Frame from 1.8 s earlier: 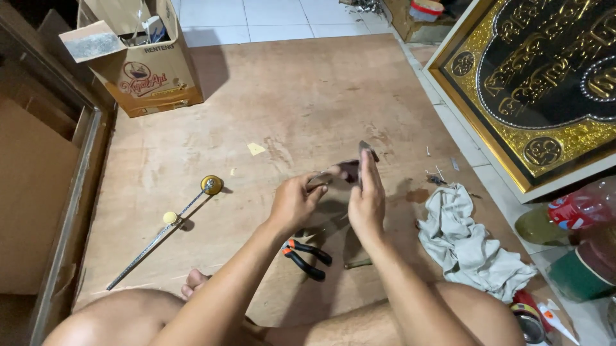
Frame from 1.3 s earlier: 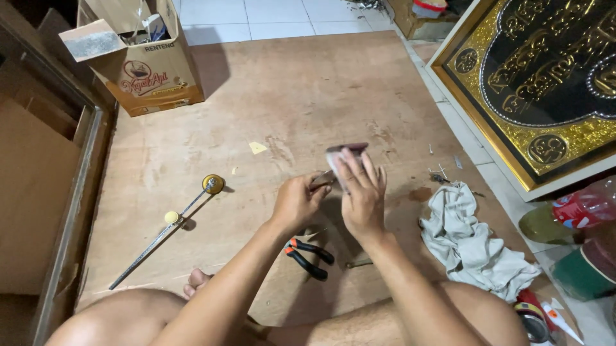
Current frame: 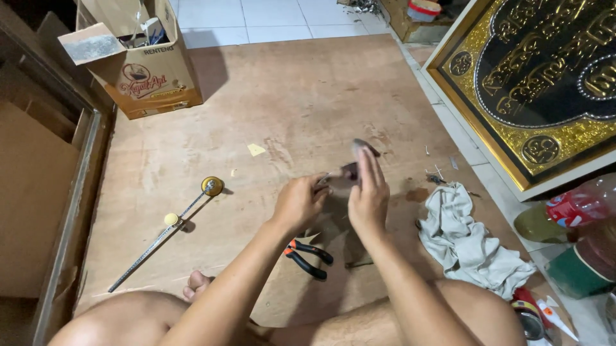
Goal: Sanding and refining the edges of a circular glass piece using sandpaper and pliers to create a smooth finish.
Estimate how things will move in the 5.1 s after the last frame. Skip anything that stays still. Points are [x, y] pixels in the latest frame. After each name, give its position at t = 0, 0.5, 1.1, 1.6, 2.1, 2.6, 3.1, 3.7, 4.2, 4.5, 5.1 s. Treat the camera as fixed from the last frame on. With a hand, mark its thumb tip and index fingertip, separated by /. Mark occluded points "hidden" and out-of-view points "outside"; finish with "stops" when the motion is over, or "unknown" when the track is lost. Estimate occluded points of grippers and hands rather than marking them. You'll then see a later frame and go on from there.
folded maroon and grey sandpaper: [363, 153] [368, 154] [344, 159] [370, 155] [367, 154] [338, 162] [337, 159] [361, 160] [362, 152] [375, 155] [365, 153]
right hand: [362, 186]/[359, 151] [367, 186]/[365, 148] [350, 184]/[334, 161] [366, 186]/[368, 148] [363, 187]/[358, 150] [340, 181]/[320, 171] [345, 181]/[321, 164] [374, 191]/[360, 154] [364, 187]/[354, 150] [367, 193]/[371, 153] [361, 187]/[357, 151]

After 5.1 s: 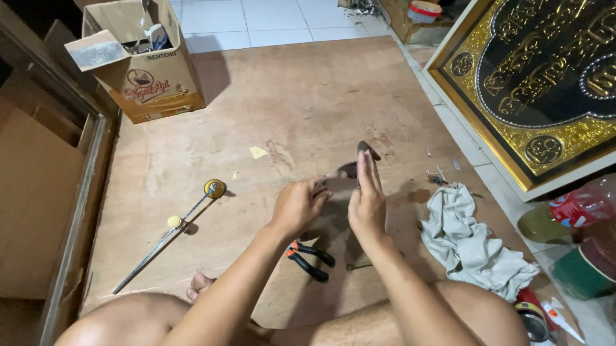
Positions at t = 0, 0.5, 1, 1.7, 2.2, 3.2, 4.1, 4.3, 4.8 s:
folded maroon and grey sandpaper: [366, 155] [340, 164] [365, 154] [365, 156] [378, 178] [337, 163] [337, 161] [365, 163] [363, 163]
right hand: [362, 188]/[358, 153] [341, 188]/[325, 171] [369, 186]/[358, 151] [370, 189]/[363, 153] [381, 195]/[377, 173] [332, 185]/[311, 164] [342, 190]/[328, 159] [363, 188]/[362, 154] [365, 190]/[364, 158]

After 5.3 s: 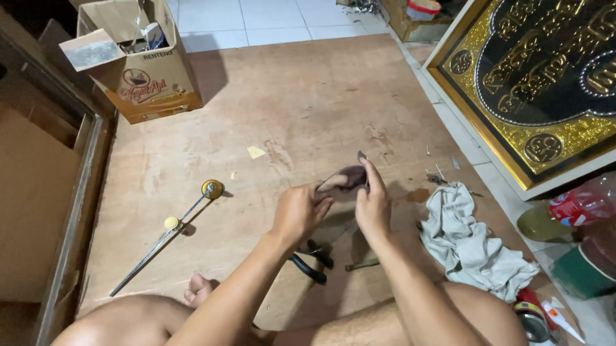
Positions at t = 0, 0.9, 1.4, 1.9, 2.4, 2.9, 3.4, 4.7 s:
folded maroon and grey sandpaper: [363, 162] [339, 164] [346, 164] [361, 162] [359, 159] [338, 163] [352, 160] [361, 165]
right hand: [364, 192]/[360, 156] [346, 183]/[326, 166] [355, 182]/[341, 159] [365, 189]/[358, 158] [363, 187]/[355, 151] [344, 185]/[326, 163] [359, 181]/[347, 153] [365, 192]/[359, 161]

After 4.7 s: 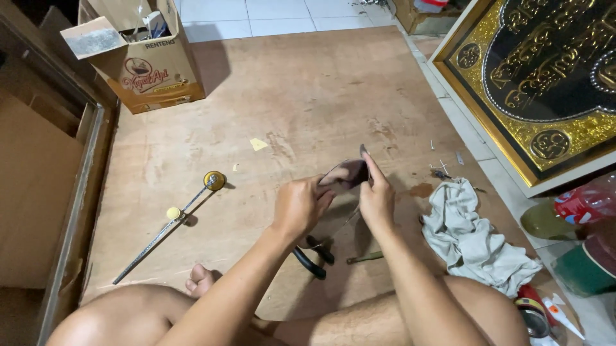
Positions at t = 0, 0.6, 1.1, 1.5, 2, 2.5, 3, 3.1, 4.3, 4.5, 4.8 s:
round mirror glass piece: [342, 199] [341, 196] [340, 187] [330, 194] [333, 193] [336, 193] [341, 194] [343, 191] [337, 197] [344, 191] [343, 195]
folded maroon and grey sandpaper: [365, 159] [387, 178] [402, 187] [347, 152] [347, 149] [348, 149] [362, 146] [375, 163] [354, 151] [375, 143] [357, 152]
left hand: [339, 197]/[329, 188] [332, 195]/[324, 187] [321, 189]/[325, 178] [325, 192]/[326, 181] [327, 192]/[326, 180] [330, 195]/[325, 193] [331, 195]/[329, 187] [324, 196]/[320, 191] [332, 194]/[330, 191] stops
right hand: [368, 187]/[363, 155] [388, 190]/[393, 171] [400, 182]/[407, 176] [344, 179]/[324, 156] [351, 175]/[330, 150] [353, 174]/[334, 148] [367, 179]/[360, 146] [377, 183]/[375, 154] [357, 177]/[335, 151] [375, 174]/[372, 139] [365, 173]/[348, 152]

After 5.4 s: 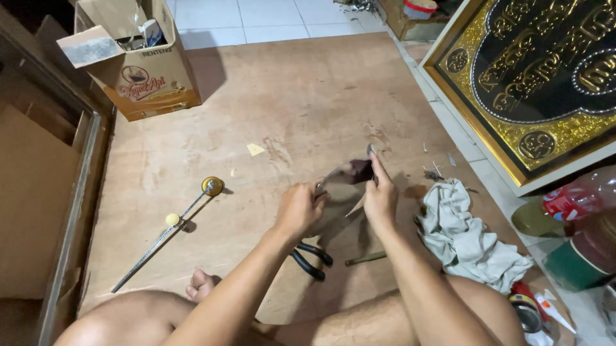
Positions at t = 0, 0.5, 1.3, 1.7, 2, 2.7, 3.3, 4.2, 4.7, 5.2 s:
round mirror glass piece: [342, 196] [337, 202] [333, 201] [332, 203] [333, 206] [340, 200] stops
folded maroon and grey sandpaper: [372, 159] [351, 154] [343, 163] [339, 159] [339, 162] [349, 161] [352, 154] [352, 153] [372, 151] [355, 153]
right hand: [371, 189]/[368, 155] [357, 186]/[337, 156] [348, 188]/[326, 171] [341, 182]/[321, 165] [341, 185]/[317, 171] [358, 187]/[337, 164] [358, 184]/[339, 154] [357, 176]/[346, 149] [372, 182]/[368, 150] [363, 183]/[342, 155]

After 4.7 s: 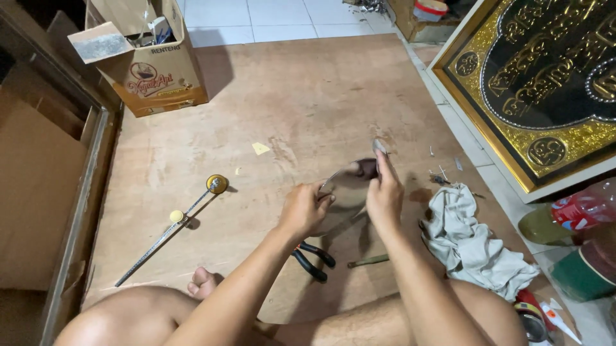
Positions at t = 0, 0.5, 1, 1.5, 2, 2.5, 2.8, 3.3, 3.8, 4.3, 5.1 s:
folded maroon and grey sandpaper: [379, 152] [363, 154] [377, 151] [383, 154] [355, 158] [345, 163] [346, 162] [374, 151] [369, 153] [376, 159] [350, 156]
left hand: [333, 200]/[329, 196] [334, 201]/[332, 196] [335, 201]/[331, 198] [334, 202]/[330, 201] [334, 204]/[330, 202] [333, 201]/[330, 198] [332, 202]/[329, 199] [335, 201]/[328, 200] [336, 202]/[331, 200] [329, 199]/[323, 192] [330, 195]/[332, 183]
right hand: [378, 183]/[375, 150] [369, 184]/[350, 155] [375, 186]/[369, 150] [377, 186]/[375, 151] [358, 184]/[341, 163] [350, 192]/[326, 170] [350, 192]/[327, 170] [371, 185]/[368, 150] [370, 183]/[357, 154] [374, 191]/[368, 156] [356, 186]/[341, 156]

